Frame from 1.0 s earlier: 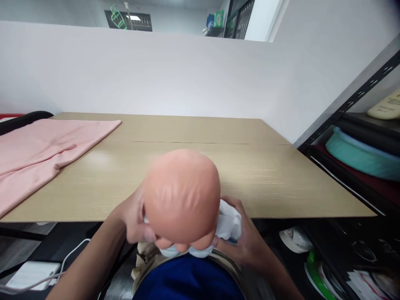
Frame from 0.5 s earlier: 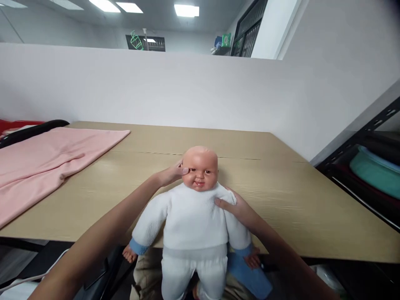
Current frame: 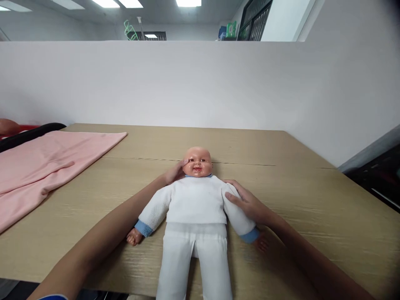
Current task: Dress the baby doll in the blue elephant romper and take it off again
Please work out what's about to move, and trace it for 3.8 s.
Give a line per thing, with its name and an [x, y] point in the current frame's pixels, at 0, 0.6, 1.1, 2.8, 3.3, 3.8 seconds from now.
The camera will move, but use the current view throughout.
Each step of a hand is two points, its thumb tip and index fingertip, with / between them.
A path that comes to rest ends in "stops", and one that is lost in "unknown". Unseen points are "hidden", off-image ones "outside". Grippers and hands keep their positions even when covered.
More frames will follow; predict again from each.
baby doll in white outfit: [196, 215] [200, 182] [200, 179] stops
left hand: [189, 160]/[201, 167] [198, 141]/[207, 146] [196, 139]/[204, 143] outside outside outside
right hand: [225, 192]/[222, 184] [231, 186]/[232, 171] [232, 187]/[232, 172] [230, 299]/[228, 277] outside/[266, 299] unknown

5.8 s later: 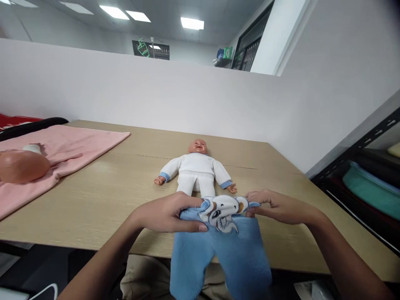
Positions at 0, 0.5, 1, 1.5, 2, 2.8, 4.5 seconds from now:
blue elephant romper: [220, 242] [208, 256] [208, 262] [208, 256] [210, 262] [197, 260] [200, 226]
left hand: [209, 233]/[203, 225] [206, 264]/[206, 233] [195, 278]/[194, 259] [192, 225]/[200, 223] [190, 288]/[197, 268] [184, 238]/[182, 230] [174, 200]/[174, 205]
right hand: [247, 212]/[245, 216] [211, 250]/[201, 231] [222, 297]/[197, 245] outside/[191, 233] [219, 285]/[193, 238] [192, 238]/[186, 217] [205, 211]/[203, 205]

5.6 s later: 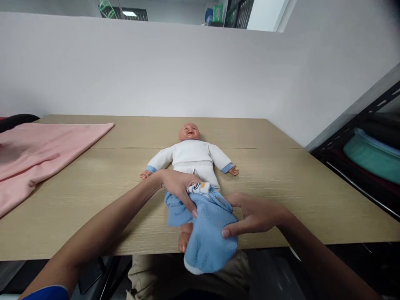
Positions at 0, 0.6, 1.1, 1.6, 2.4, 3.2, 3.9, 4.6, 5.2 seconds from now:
blue elephant romper: [205, 223] [202, 218] [199, 205] [199, 205] [210, 220] [207, 207] [205, 201] [200, 199] [193, 175]
left hand: [196, 220]/[199, 213] [190, 222]/[194, 215] [191, 199]/[199, 195] [199, 217]/[204, 208] [206, 220]/[211, 203] [207, 209]/[217, 191] [209, 203]/[207, 188] [181, 199]/[182, 193] [179, 156]/[178, 161]
right hand: [223, 239]/[218, 224] [220, 243]/[211, 225] [211, 206]/[208, 212] [206, 221]/[205, 203] [226, 224]/[224, 216] [223, 218]/[231, 201] [225, 216]/[221, 196] [210, 178]/[214, 178] [205, 153]/[208, 157]

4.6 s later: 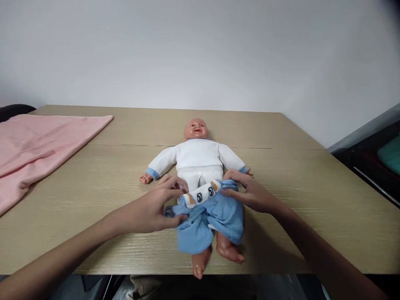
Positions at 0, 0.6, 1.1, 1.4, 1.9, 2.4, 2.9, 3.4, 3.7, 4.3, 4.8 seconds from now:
blue elephant romper: [208, 215] [200, 182] [201, 180] [202, 183] [203, 185] [197, 175] [197, 178] [197, 172] [197, 176] [195, 175] [193, 173]
left hand: [186, 216]/[187, 208] [183, 159]/[182, 163] [184, 158]/[182, 162] [177, 172]/[181, 165] [178, 165]/[183, 164] [178, 148]/[179, 151] [173, 160]/[174, 161] [176, 148]/[180, 149] [172, 152]/[175, 152] [175, 145]/[174, 151] [168, 144]/[168, 148]
right hand: [221, 190]/[224, 188] [214, 157]/[217, 161] [215, 155]/[219, 160] [226, 168]/[221, 165] [225, 163]/[217, 159] [211, 150]/[207, 151] [219, 159]/[219, 163] [221, 150]/[218, 151] [225, 152]/[223, 157] [212, 147]/[215, 151] [192, 136]/[191, 134]

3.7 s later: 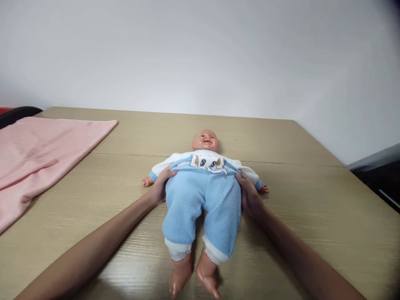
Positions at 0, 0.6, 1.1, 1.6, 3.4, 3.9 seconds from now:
blue elephant romper: [204, 198] [202, 198] [201, 197] [197, 198] [204, 202] [212, 208]
left hand: [178, 171]/[181, 169] [181, 163]/[180, 168] [174, 163]/[173, 164] [171, 164]/[172, 165] [180, 151]/[177, 152] unknown
right hand: [236, 173]/[232, 176] [222, 167]/[224, 169] [200, 155]/[199, 152] unknown

